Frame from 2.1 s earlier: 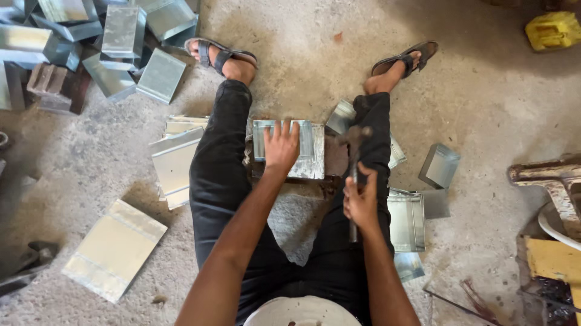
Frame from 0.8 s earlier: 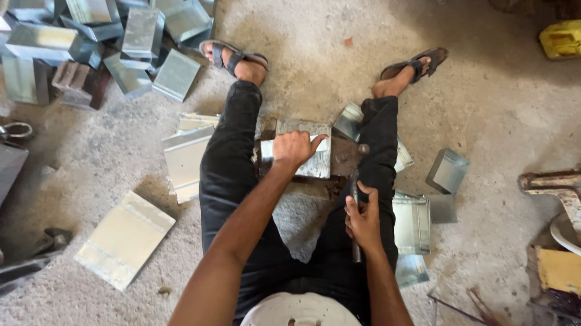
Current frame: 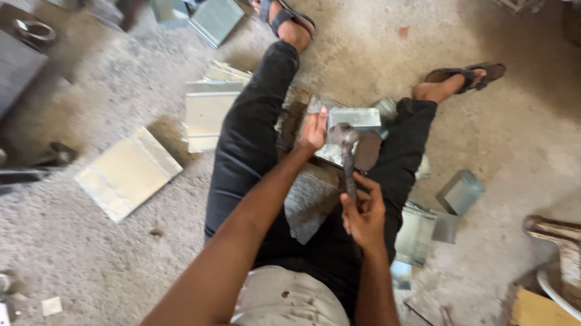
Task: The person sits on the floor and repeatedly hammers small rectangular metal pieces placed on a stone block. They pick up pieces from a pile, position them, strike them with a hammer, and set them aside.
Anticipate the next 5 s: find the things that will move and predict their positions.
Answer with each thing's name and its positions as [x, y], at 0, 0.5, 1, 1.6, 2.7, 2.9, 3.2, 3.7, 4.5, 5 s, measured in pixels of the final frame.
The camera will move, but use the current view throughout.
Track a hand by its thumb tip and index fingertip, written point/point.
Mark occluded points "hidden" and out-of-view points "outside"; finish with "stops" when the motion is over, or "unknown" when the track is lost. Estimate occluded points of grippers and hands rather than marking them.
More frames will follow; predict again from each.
ball-peen hammer: [350, 174] [378, 200] [388, 193] [391, 179] [377, 155] [436, 162] [377, 160] [393, 162] [376, 148] [428, 166]
rectangular sheet-metal tray: [354, 122] [324, 128] [316, 150] [342, 133] [325, 136] [316, 143] [314, 141] [320, 137] [357, 133] [333, 136]
left hand: [324, 111]/[324, 123] [337, 129]/[347, 110] [331, 139]/[336, 128] [320, 136]/[327, 115] [336, 134]/[340, 121] [342, 130]/[341, 129] [338, 130]/[337, 130] [336, 130]/[338, 122] [335, 139]/[336, 122] [311, 134]/[316, 114]
right hand: [343, 196]/[355, 178] [364, 214]/[383, 200] [378, 212]/[394, 193] [379, 199]/[394, 184] [373, 174]/[385, 156] [417, 191]/[441, 178] [370, 166]/[378, 156] [385, 168]/[396, 158] [370, 169]/[385, 152] [418, 192]/[436, 179]

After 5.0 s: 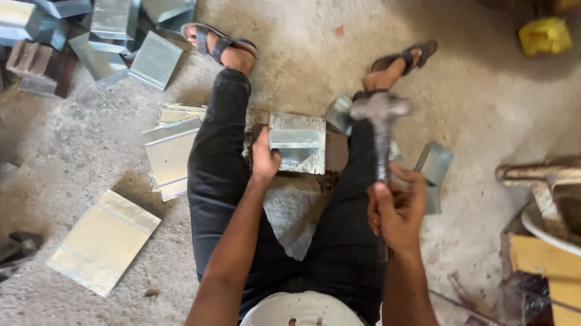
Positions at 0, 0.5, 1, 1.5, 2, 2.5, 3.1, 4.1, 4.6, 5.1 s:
ball-peen hammer: [382, 158] [366, 158] [351, 170] [332, 175] [311, 158] [323, 172] [340, 179] [333, 166] [320, 154] [350, 172]
rectangular sheet-metal tray: [294, 145] [288, 146] [272, 164] [268, 155] [265, 156] [274, 153] hidden hidden hidden hidden
rectangular sheet-metal tray: [405, 218] [405, 218] [405, 218] [405, 218] [405, 218] [405, 218] [405, 218] [403, 178] [280, 169] [290, 155]
left hand: [273, 148]/[273, 128] [266, 149]/[267, 132] [262, 157]/[245, 125] [249, 147]/[236, 126] [254, 150]/[243, 126] [254, 154]/[244, 141] [230, 145]/[202, 114] [297, 184]/[299, 173] [265, 156]/[259, 140] [292, 139]/[309, 124]
right hand: [380, 185]/[393, 169] [362, 181]/[368, 165] [343, 182]/[349, 172] [323, 183]/[331, 174] [308, 171]/[313, 159] [315, 181]/[322, 167] [362, 198]/[360, 192] [421, 190]/[428, 190] [321, 168]/[326, 160] [339, 180]/[353, 158]

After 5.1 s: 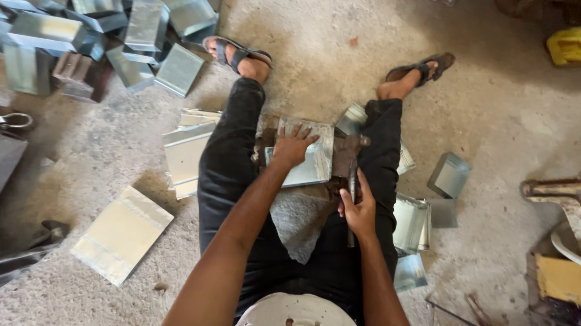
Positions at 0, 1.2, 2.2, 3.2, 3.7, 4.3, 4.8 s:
ball-peen hammer: [352, 181] [351, 166] [314, 162] [414, 165] [369, 161] [340, 185] [327, 159]
rectangular sheet-metal tray: [298, 164] [293, 151] [329, 136] [304, 145] [297, 149] [280, 160] [286, 162]
left hand: [300, 149]/[317, 135] [311, 140]/[310, 138] [310, 151]/[305, 135] [284, 148]/[285, 132] [278, 150]/[281, 141] [272, 151]/[250, 125] [267, 155]/[264, 133]
right hand: [342, 189]/[357, 168] [347, 177]/[357, 156] [322, 179]/[328, 152] [403, 195]/[418, 172] [362, 183]/[370, 159] [335, 192]/[341, 178] [325, 170]/[328, 152]

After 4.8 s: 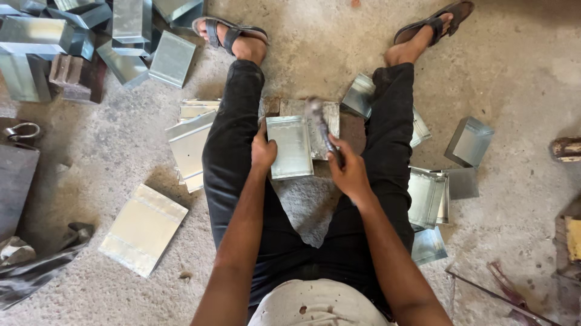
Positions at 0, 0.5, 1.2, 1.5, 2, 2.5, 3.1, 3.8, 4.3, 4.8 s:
ball-peen hammer: [329, 143] [341, 164] [349, 164] [345, 163] [348, 162] [342, 166] [325, 166] [343, 164] [358, 171] [377, 151]
rectangular sheet-metal tray: [290, 147] [288, 143] [297, 146] [293, 143] [293, 149] [286, 138] [286, 144] [290, 138] [310, 151] [310, 149]
left hand: [270, 142]/[264, 119] [284, 144]/[294, 121] [298, 155]/[316, 143] [295, 150]/[310, 135] [298, 137]/[315, 109] [277, 129]/[282, 103] [278, 130]/[280, 102] [304, 164]/[312, 159] [303, 130]/[315, 119] [305, 134]/[317, 124]
right hand: [328, 154]/[330, 135] [336, 172]/[344, 157] [342, 165]/[350, 159] [338, 166]/[348, 159] [340, 168]/[351, 159] [334, 181]/[344, 161] [326, 180]/[332, 161] [338, 179]/[348, 163] [353, 172]/[359, 157] [370, 171]/[383, 143]

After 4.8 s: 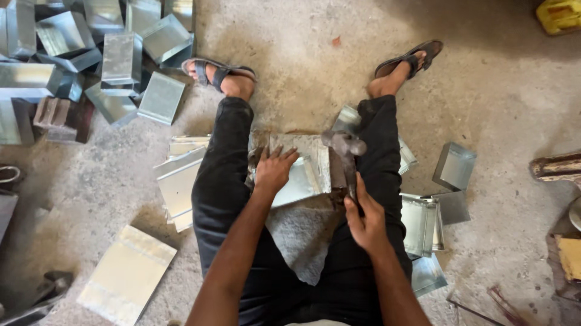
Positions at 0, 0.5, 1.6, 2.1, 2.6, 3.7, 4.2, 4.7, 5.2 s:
ball-peen hammer: [351, 181] [340, 196] [336, 183] [331, 202] [341, 211] [426, 227] [295, 203] [325, 200] [342, 208]
rectangular sheet-metal tray: [290, 179] [285, 181] [277, 168] [282, 164] [277, 173] [315, 149] [307, 139] [300, 141] [284, 165]
left hand: [284, 165]/[296, 155] [287, 165]/[299, 154] [292, 160]/[292, 158] [291, 148]/[293, 136] [301, 166]/[290, 173] [283, 148]/[291, 155] [276, 147]/[281, 146] [272, 148]/[272, 145] [279, 156]/[271, 148]
right hand: [346, 201]/[356, 174] [334, 205]/[341, 185] [336, 197]/[343, 175] [330, 214]/[335, 194] [335, 220]/[343, 199] [390, 260]/[425, 253] [301, 231]/[304, 207] [328, 224]/[332, 203] [335, 217]/[346, 195]

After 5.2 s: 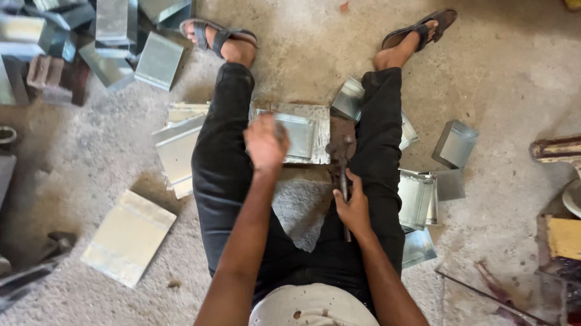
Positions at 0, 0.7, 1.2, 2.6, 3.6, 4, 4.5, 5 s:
ball-peen hammer: [343, 181] [329, 176] [319, 164] [328, 166] [332, 175] [342, 180] [350, 181] [350, 181]
rectangular sheet-metal tray: [286, 137] [313, 117] [315, 113] [317, 112] [32, 52] hidden hidden hidden
rectangular sheet-metal tray: [415, 200] [415, 200] [415, 200] [415, 200] [415, 200] [415, 200] [414, 199] [342, 133]
left hand: [281, 127]/[273, 118] [320, 108]/[340, 99] [330, 100]/[338, 101] [338, 121]/[339, 103] [82, 104]/[77, 101] [233, 140]/[242, 130] [255, 168]/[266, 165] [261, 161]/[263, 155]
right hand: [335, 190]/[347, 169] [325, 194]/[331, 173] [319, 173]/[310, 180] [330, 158]/[326, 174] [319, 186]/[323, 173] [337, 195]/[337, 180] [396, 198]/[398, 197] [350, 153]/[344, 150]

